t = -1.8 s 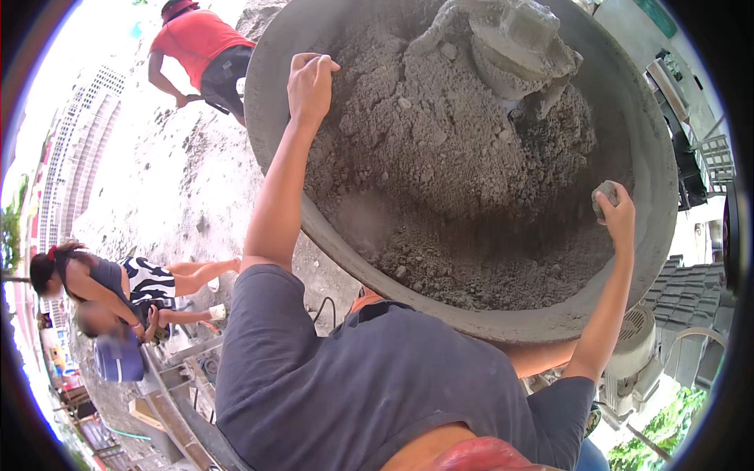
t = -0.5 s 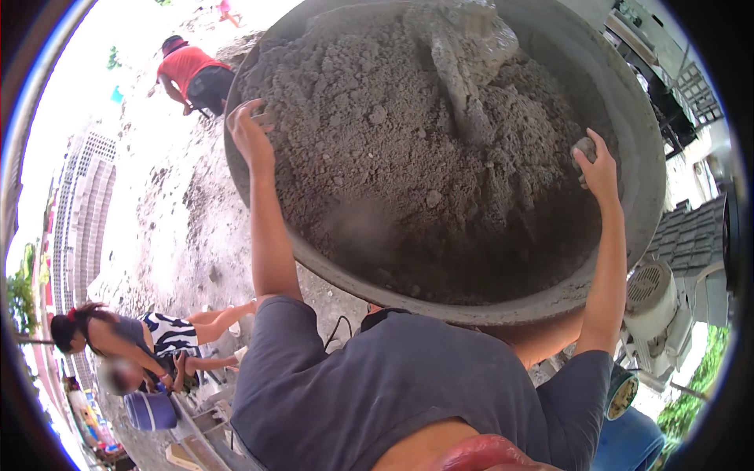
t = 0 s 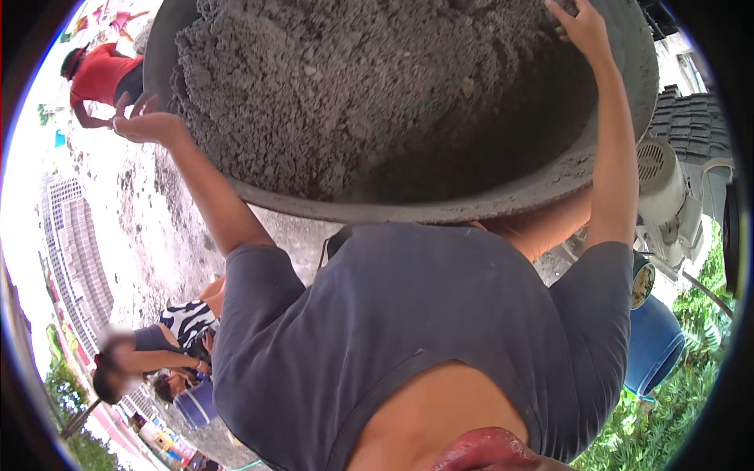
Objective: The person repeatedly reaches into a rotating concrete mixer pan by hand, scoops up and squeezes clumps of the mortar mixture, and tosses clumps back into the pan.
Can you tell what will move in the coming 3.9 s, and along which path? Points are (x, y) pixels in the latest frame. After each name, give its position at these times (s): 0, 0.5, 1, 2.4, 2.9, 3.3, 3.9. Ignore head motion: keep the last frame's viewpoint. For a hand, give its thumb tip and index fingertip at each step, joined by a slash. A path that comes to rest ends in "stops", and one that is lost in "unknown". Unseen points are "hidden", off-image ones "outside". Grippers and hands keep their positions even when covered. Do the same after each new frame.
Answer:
grey cement-coated lump: (564, 32) (567, 81) (561, 154) (570, 126) (503, 127) (513, 148) hidden
grey cement-coated lump: hidden hidden hidden (426, 159) (463, 123) (531, 127) hidden
left hand: (115, 123)/(129, 97) (116, 128)/(136, 96) (136, 86)/(157, 63) (448, 149)/(442, 169) (465, 85)/(476, 117) (479, 86)/(480, 97) (451, 128)/(503, 106)
right hand: (553, 2)/outside (563, 27)/(554, 8) (546, 160)/(533, 128) (569, 111)/(572, 85) (487, 137)/(489, 111) (501, 161)/(517, 135) (689, 351)/(691, 355)

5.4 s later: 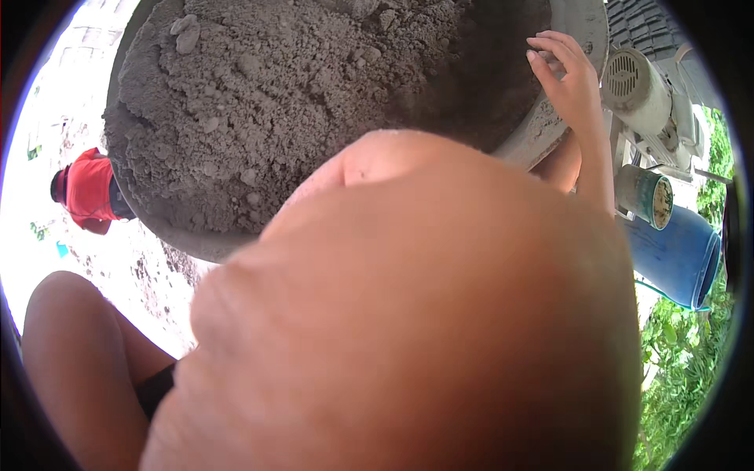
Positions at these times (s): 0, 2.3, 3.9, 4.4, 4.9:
grey cement-coated lump: hidden (504, 63) (555, 42) (540, 45) (542, 44)
left hand: (470, 278)/(484, 237) (238, 142)/(238, 141) (178, 144)/(156, 142) (153, 144)/(154, 136) (131, 163)/(132, 157)
right hand: (534, 56)/(534, 43) (493, 74)/(478, 46) (536, 38)/(540, 18) (526, 47)/(527, 26) (531, 49)/(528, 25)

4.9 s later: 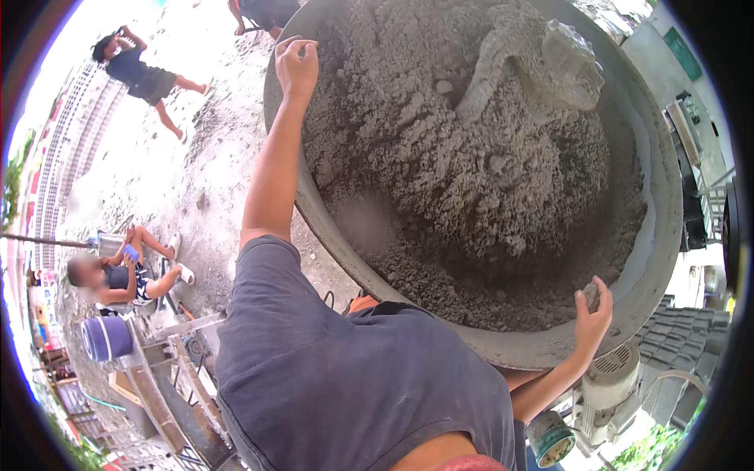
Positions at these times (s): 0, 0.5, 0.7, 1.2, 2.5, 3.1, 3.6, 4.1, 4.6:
grey cement-coated lump: (591, 297) (606, 290) (603, 286) (621, 293) (617, 306) stops
left hand: (309, 45)/(313, 43) (282, 42)/(291, 40) (283, 40)/(291, 35) (257, 35)/(261, 33) (349, 123)/(357, 119) (352, 130)/(356, 130) (359, 128)/(357, 131) (361, 128)/(360, 128) (358, 118)/(361, 120)
right hand: (583, 294)/(596, 280) (601, 281)/(614, 272) (598, 279)/(612, 267) (615, 278)/(628, 273) (621, 294)/(632, 293) stops

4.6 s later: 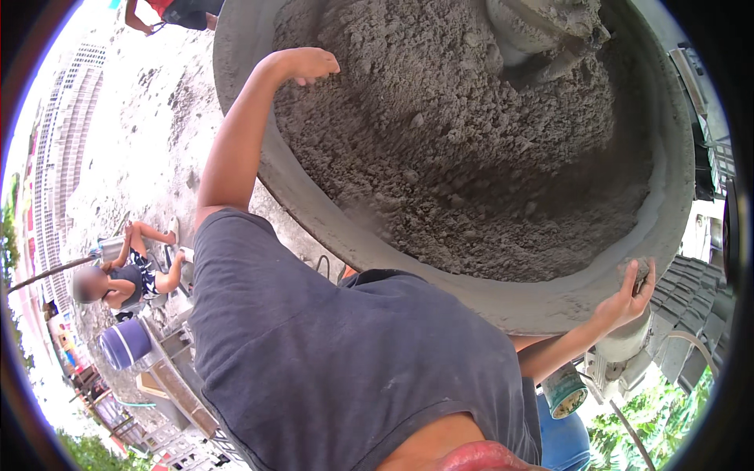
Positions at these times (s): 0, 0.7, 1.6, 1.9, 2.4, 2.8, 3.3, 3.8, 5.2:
grey cement-coated lump: (637, 274) (638, 274) (638, 271) (635, 271) (638, 275) (643, 287) (642, 290) (642, 291) (497, 290)
left hand: (333, 69)/(337, 70) (254, 5)/outside (217, 12)/(230, 1) (166, 27)/(183, 10) (140, 64)/(151, 39) (168, 39)/(181, 23) outside (354, 86)/(351, 83) (432, 262)/(414, 255)
right hand: (637, 264)/(648, 260) (637, 260)/(649, 257) (638, 258)/(649, 253) (637, 259)/(648, 254) (643, 266)/(653, 262) (647, 278)/(655, 276) (644, 288)/(650, 274) (644, 285)/(653, 284) (511, 285)/(513, 263)

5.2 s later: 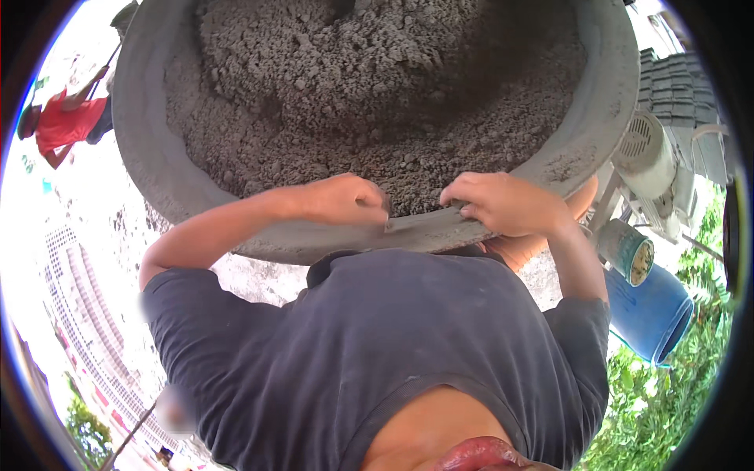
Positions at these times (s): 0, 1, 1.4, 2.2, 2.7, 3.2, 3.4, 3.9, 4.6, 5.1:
grey cement-coated lump: (457, 203) (579, 208) hidden hidden hidden hidden hidden hidden hidden hidden
left hand: (381, 216)/(363, 221) (271, 52)/(314, 61) (239, 26)/(275, 32) (240, 51)/(287, 53) (217, 58)/(262, 46) (105, 173)/(122, 154) (101, 185)/(131, 178) (133, 129)/(184, 101) (234, 99)/(252, 76) (383, 152)/(393, 144)
right hand: (468, 188)/(455, 166) (565, 216)/(586, 207) unknown

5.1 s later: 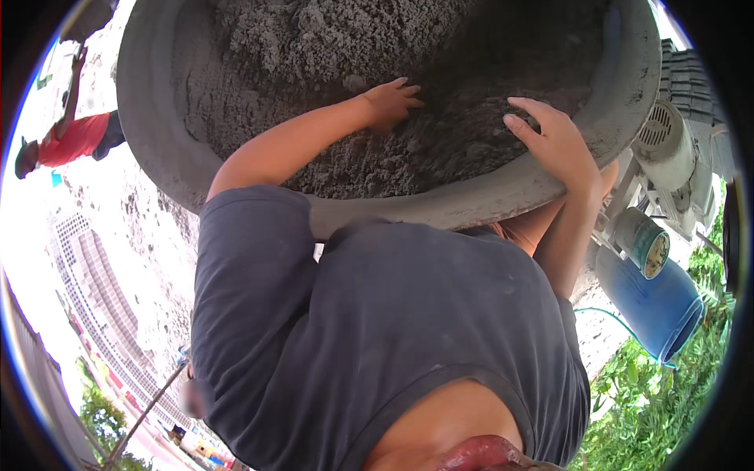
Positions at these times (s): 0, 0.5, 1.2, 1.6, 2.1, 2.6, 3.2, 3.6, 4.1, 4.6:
large round grey lump: hidden hidden hidden hidden (454, 95) (518, 57) (406, 105) (401, 147) (619, 192) hidden
small oval grey lump: hidden hidden hidden hidden hidden (369, 54) (262, 88) (347, 110) (636, 164) hidden
left hand: (387, 125)/(396, 117) (392, 144)/(407, 125) (370, 155)/(383, 131) (358, 85)/(357, 77) (302, 50)/(299, 49) (385, 78)/(380, 81) (239, 143)/(279, 139) (355, 234)/(368, 133) (256, 151)/(304, 95) (142, 92)/(209, 43)
right hand: (511, 118)/(515, 102) (481, 149)/(483, 127) (397, 118)/(397, 108) (407, 118)/(403, 107) (465, 88)/(444, 77) (513, 75)/(501, 31) (403, 115)/(393, 83) (441, 25)/(355, 72) (608, 197)/(634, 171) (708, 326)/(714, 332)

